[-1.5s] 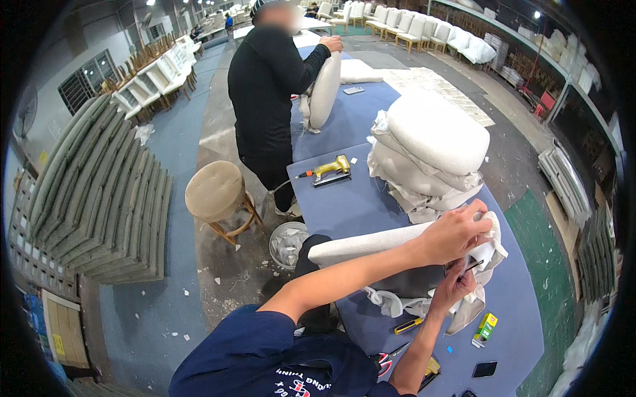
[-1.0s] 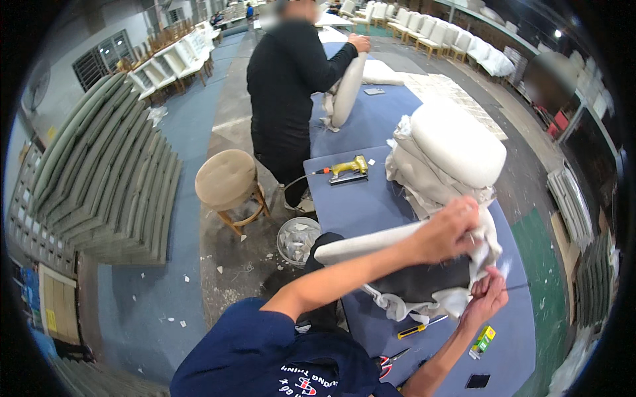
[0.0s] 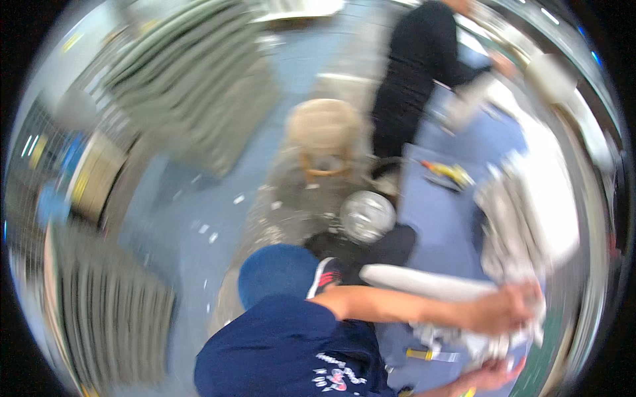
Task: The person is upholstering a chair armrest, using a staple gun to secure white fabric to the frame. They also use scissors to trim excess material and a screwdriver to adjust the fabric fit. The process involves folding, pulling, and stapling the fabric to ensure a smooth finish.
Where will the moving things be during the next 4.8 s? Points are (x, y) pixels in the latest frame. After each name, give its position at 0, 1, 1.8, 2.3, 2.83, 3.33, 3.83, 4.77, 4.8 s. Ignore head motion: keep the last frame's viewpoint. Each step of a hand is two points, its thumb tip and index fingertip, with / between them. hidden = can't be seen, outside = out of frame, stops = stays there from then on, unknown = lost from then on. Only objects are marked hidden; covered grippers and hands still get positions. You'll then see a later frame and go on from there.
white fabric-covered chair cushion with black backing: (457, 303) (507, 320) (509, 321) (511, 322) (513, 339) (492, 358) (493, 358) (502, 364) (503, 363)
thin black metal tucking tool: hidden (516, 350) (506, 327) (503, 330) (486, 372) outside (468, 396) outside outside
tuft of white fiber stuffing: hidden (518, 310) (515, 314) (510, 327) hidden hidden hidden hidden hidden
left hand: (520, 328)/(524, 318) (530, 306)/(522, 302) (526, 305)/(520, 300) (516, 323)/(513, 314) (503, 367)/(528, 350) (491, 386)/(509, 386) (494, 384)/(508, 381) (497, 377)/(511, 372) (499, 377)/(513, 372)
right hand: (514, 357)/(521, 354) (520, 307)/(527, 307) (499, 345)/(499, 341) (499, 338)/(489, 337) (480, 371)/(485, 362) (476, 389)/(472, 383) (466, 396)/(466, 389) (481, 385)/(479, 379) (480, 387)/(477, 381)

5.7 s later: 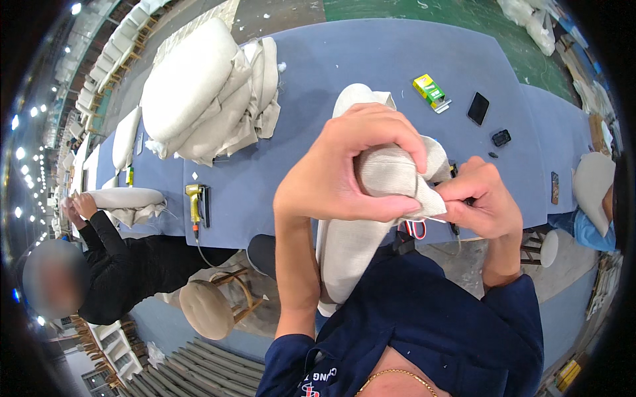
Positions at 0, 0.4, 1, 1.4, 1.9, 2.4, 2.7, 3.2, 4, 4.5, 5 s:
white fabric-covered chair cushion with black backing: (363, 198) (364, 203) (363, 202) (353, 207) (323, 229) (275, 204) (257, 221) (261, 204) (258, 199) (254, 223) (251, 239)
thin black metal tucking tool: (467, 201) hidden hidden hidden hidden (359, 164) (264, 175) (349, 149) (324, 170) (384, 159) (335, 184)
tuft of white fiber stuffing: hidden hidden hidden hidden hidden hidden hidden hidden (319, 179) (320, 200) (281, 214)
left hand: (401, 207)/(412, 170) (409, 211)/(420, 175) (400, 202)/(405, 163) (386, 208)/(390, 170) (365, 210)/(361, 174) (198, 118)/(213, 114) (211, 177)/(187, 168) (218, 216)/(184, 214) (225, 193)/(186, 193) (237, 212)/(207, 229) (245, 228)/(243, 224)
right hand: (435, 211)/(425, 211) (443, 215)/(430, 211) (408, 211)/(397, 222) (403, 217)/(392, 234) (397, 216)/(394, 231) (357, 190)/(346, 188) (261, 206)/(245, 186) (333, 165)/(332, 160) (325, 185)/(328, 189) (320, 194)/(318, 184) (272, 224)/(270, 207)

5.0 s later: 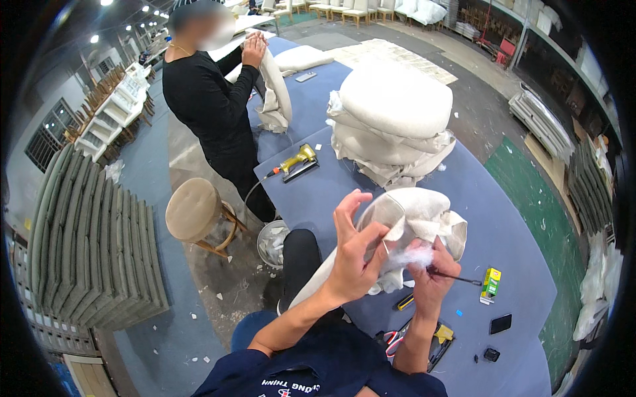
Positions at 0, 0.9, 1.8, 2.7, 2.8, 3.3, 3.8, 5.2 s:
white fabric-covered chair cushion with black backing: (383, 248) (396, 245) (400, 239) (416, 278) (424, 278) (442, 284) (445, 299) (453, 302)
thin black metal tucking tool: (455, 277) (444, 273) (402, 234) hidden hidden hidden hidden hidden
tuft of white fiber stuffing: (412, 258) hidden (389, 234) (455, 292) (460, 296) hidden hidden hidden
left hand: (391, 241)/(387, 236) (410, 252)/(407, 245) (382, 211)/(382, 208) (459, 273)/(484, 244) (465, 277)/(492, 253) (482, 296)/(501, 280) (477, 310)/(499, 295) (463, 315)/(492, 299)
right hand: (404, 257)/(408, 247) (408, 250)/(417, 242) (411, 249)/(416, 250) (471, 293)/(474, 291) (475, 297)/(479, 295) (491, 314)/(495, 305) (477, 325)/(482, 325) (457, 322)/(458, 318)

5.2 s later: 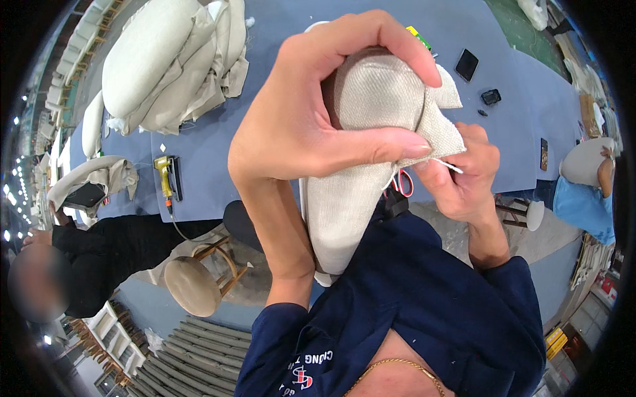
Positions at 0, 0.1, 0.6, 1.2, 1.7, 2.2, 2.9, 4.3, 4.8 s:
white fabric-covered chair cushion with black backing: (358, 159) (357, 161) (324, 159) (320, 149) (278, 172) (277, 177) (210, 210) (256, 209) (300, 174)
thin black metal tucking tool: hidden hidden (432, 164) hidden hidden hidden (246, 218) hidden hidden
left hand: (400, 152)/(419, 83) (399, 152)/(414, 82) (339, 135)/(356, 70) (338, 173)/(350, 109) (300, 199)/(301, 146) (324, 227)/(317, 172) (177, 208)/(166, 195) (326, 219)/(258, 180) (376, 184)/(332, 145)
right hand: (409, 162)/(404, 152) (405, 163)/(399, 154) (376, 166)/(386, 180) (354, 193)/(373, 199) (360, 213)/(393, 220) (356, 211)/(385, 219) (286, 225)/(326, 211) (322, 237)/(341, 235) (353, 222)/(358, 217)

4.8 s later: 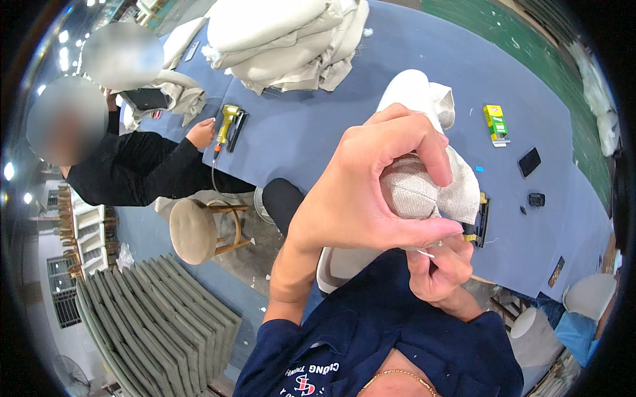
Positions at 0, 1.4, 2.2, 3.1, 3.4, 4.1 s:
white fabric-covered chair cushion with black backing: (397, 189) (365, 192) (374, 128) (383, 142) (376, 144) (350, 129)
yellow and black pneumatic staple gun: (480, 222) (480, 222) (480, 222) (480, 222) (480, 222) (466, 210)
left hand: (441, 222)/(434, 181) (381, 229)/(334, 188) (336, 189)/(331, 153) (332, 196)/(331, 177) (330, 203)/(338, 200) (333, 174)/(311, 143)
right hand: (404, 244)/(407, 242) (443, 105)/(392, 103) (379, 131)/(375, 120) (366, 174)/(345, 173) (362, 179)/(343, 187) (458, 199)/(469, 189)

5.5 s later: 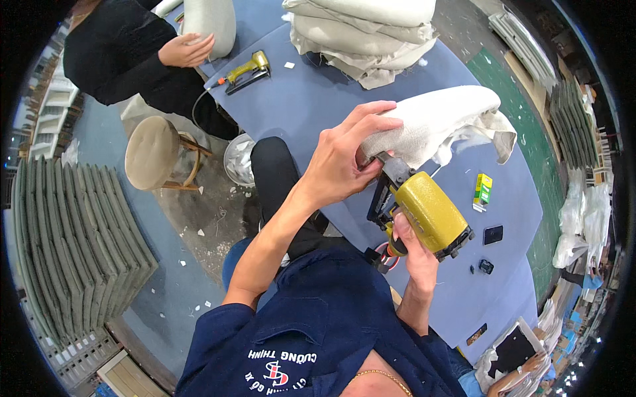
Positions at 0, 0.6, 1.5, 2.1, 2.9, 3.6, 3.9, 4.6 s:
white fabric-covered chair cushion with black backing: (427, 129) (447, 135) (423, 113) (422, 116) (415, 117) (410, 110) (418, 113) (416, 119)
yellow and black pneumatic staple gun: (417, 213) (424, 220) (457, 148) (459, 131) (431, 168) (442, 131) (433, 130) (421, 155)
left hand: (379, 157)/(397, 124) (386, 166)/(393, 93) (430, 86)/(423, 61) (416, 94)/(443, 66) (423, 68)/(415, 78) (390, 82)/(405, 51) (387, 93)/(415, 58) (378, 87)/(377, 73)
right hand: (390, 221)/(398, 206) (400, 222)/(412, 207) (428, 142)/(435, 137) (431, 127)/(437, 117) (406, 166)/(412, 158) (410, 127)/(417, 120) (404, 130)/(411, 120) (397, 152)/(403, 145)

